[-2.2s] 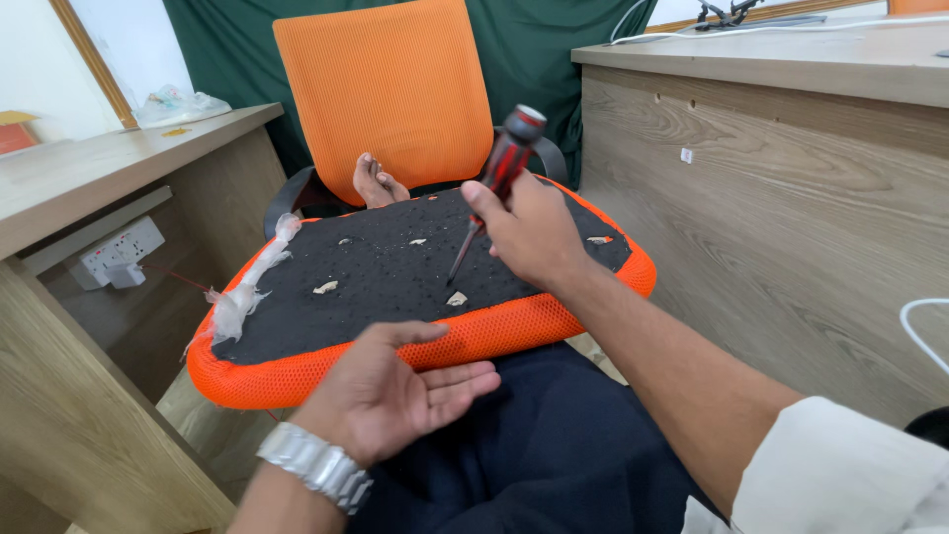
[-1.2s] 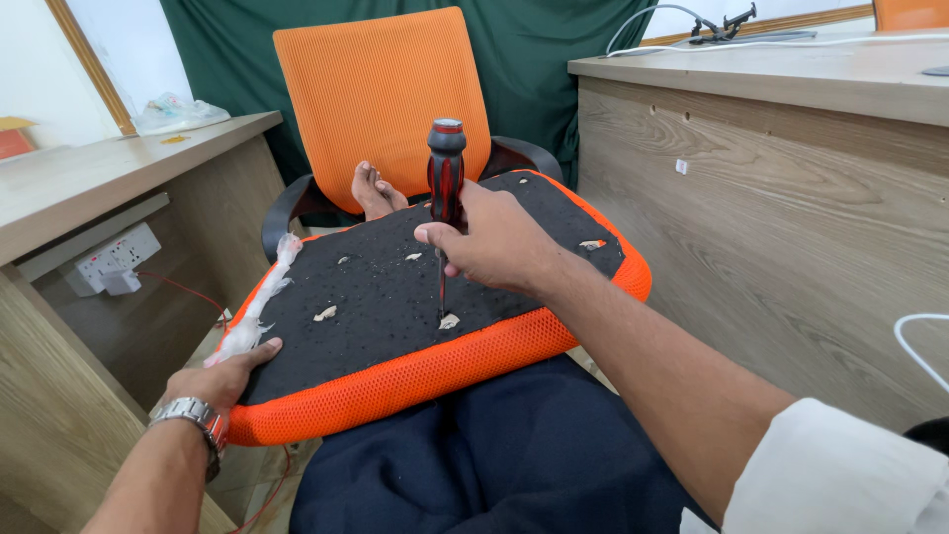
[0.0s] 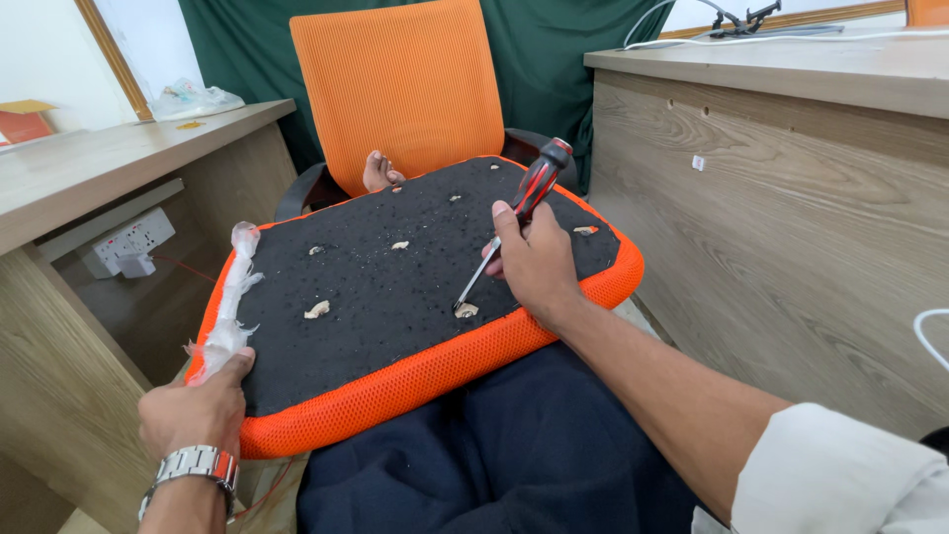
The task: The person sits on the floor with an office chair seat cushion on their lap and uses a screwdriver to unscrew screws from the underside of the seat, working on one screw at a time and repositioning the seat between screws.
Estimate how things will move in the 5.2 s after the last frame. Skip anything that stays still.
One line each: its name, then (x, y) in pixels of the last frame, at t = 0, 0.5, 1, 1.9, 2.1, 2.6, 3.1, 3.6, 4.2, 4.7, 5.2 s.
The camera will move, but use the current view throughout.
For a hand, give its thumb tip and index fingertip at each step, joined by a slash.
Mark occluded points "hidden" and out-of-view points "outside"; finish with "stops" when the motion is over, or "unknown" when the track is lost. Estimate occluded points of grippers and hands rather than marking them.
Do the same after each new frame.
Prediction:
red and black screwdriver: (517, 217) (491, 201) (441, 199) (451, 208) (463, 209) (483, 209) (473, 208) (457, 214) (509, 203) (461, 211) (472, 218)
orange seat cushion with black underside: (412, 294) (416, 301) (414, 306) (422, 308) (428, 311) (430, 319) (431, 320) (434, 315) (434, 315) (426, 316) (423, 321)
left hand: (250, 358)/(216, 386) (263, 358)/(205, 372) (472, 324)/(472, 285) (470, 323)/(489, 287) (477, 308)/(492, 286) (487, 309)/(496, 303) (489, 304)/(491, 304) (504, 305)/(486, 309) (533, 389)/(497, 307) (475, 398)/(481, 304) (472, 412)/(489, 317)
right hand: (501, 204)/(506, 222) (468, 197)/(485, 204) (421, 212)/(437, 209) (433, 220)/(444, 211) (446, 220)/(458, 218) (472, 225)/(471, 227) (461, 230)/(463, 230) (473, 228)/(457, 209) (497, 208)/(492, 213) (448, 230)/(445, 229) (457, 235)/(460, 240)

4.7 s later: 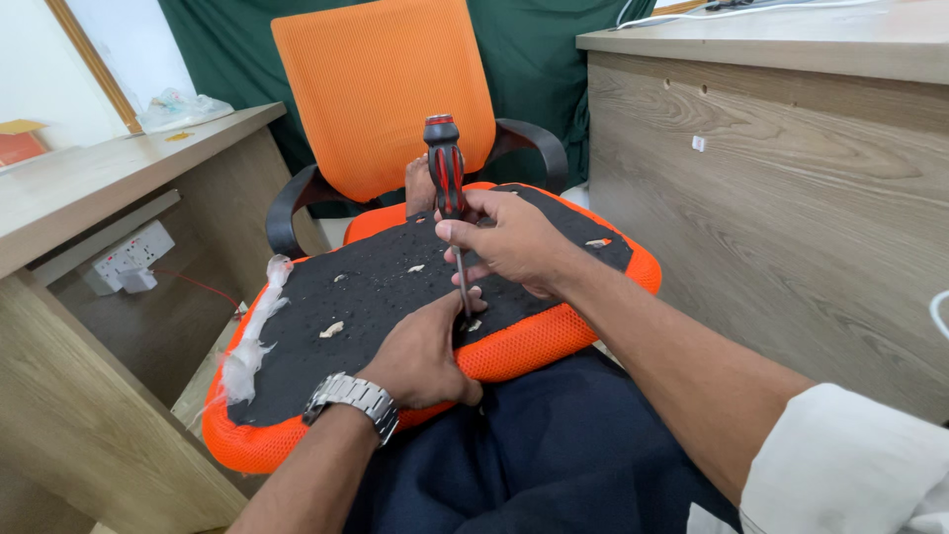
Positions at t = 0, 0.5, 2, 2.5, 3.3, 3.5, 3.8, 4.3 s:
left hand: (478, 396)/(479, 301) (476, 411)/(488, 314) (482, 308)/(476, 282) (485, 310)/(479, 284) (489, 302)/(481, 290) (486, 308)/(480, 290) (494, 315)/(476, 292) (493, 316)/(479, 290)
right hand: (441, 228)/(438, 227) (450, 233)/(454, 237) (476, 215)/(457, 232) (476, 223)/(458, 231) (478, 212)/(452, 237) (477, 213)/(457, 238) (470, 217)/(455, 248) (476, 215)/(449, 243)

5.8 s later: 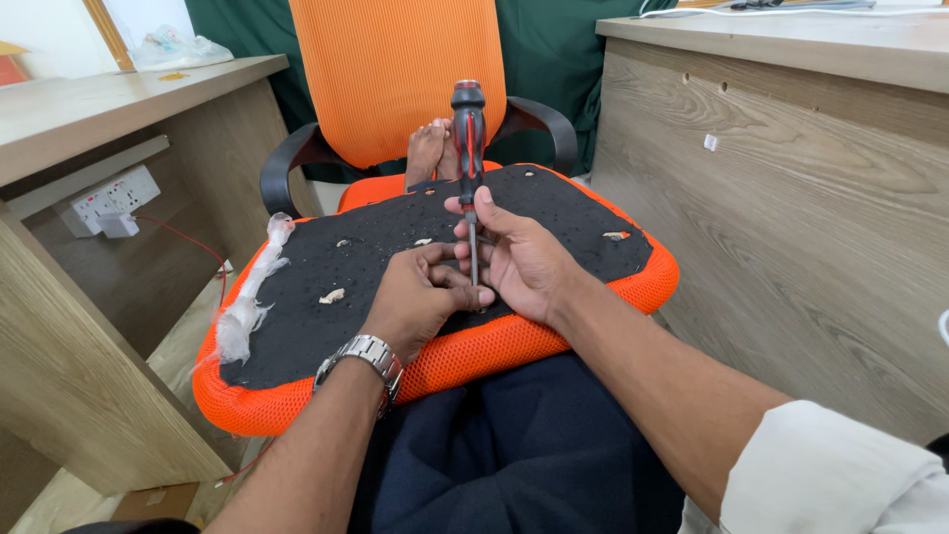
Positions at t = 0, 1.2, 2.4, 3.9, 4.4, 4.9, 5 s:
left hand: (489, 297)/(481, 252) (488, 292)/(484, 278) (495, 298)/(472, 287) (486, 293)/(483, 282) stops

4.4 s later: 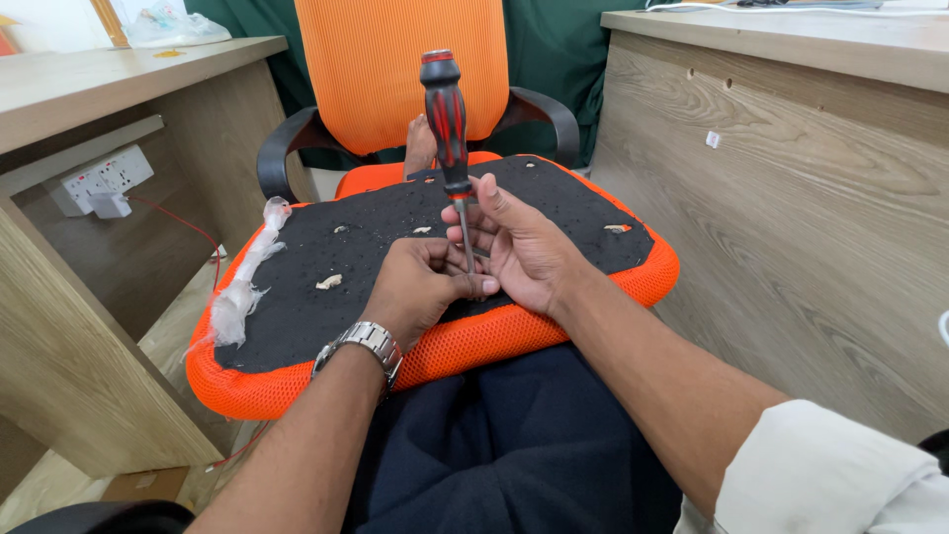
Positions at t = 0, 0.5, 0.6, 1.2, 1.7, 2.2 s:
red and black screwdriver: (455, 172) (477, 170) (480, 172) (476, 171) (471, 170) (465, 168)
right hand: (496, 178)/(462, 193) (495, 177)/(461, 186) (497, 176)/(463, 188) (500, 174)/(463, 184) (492, 176)/(458, 193) (479, 194)/(460, 199)

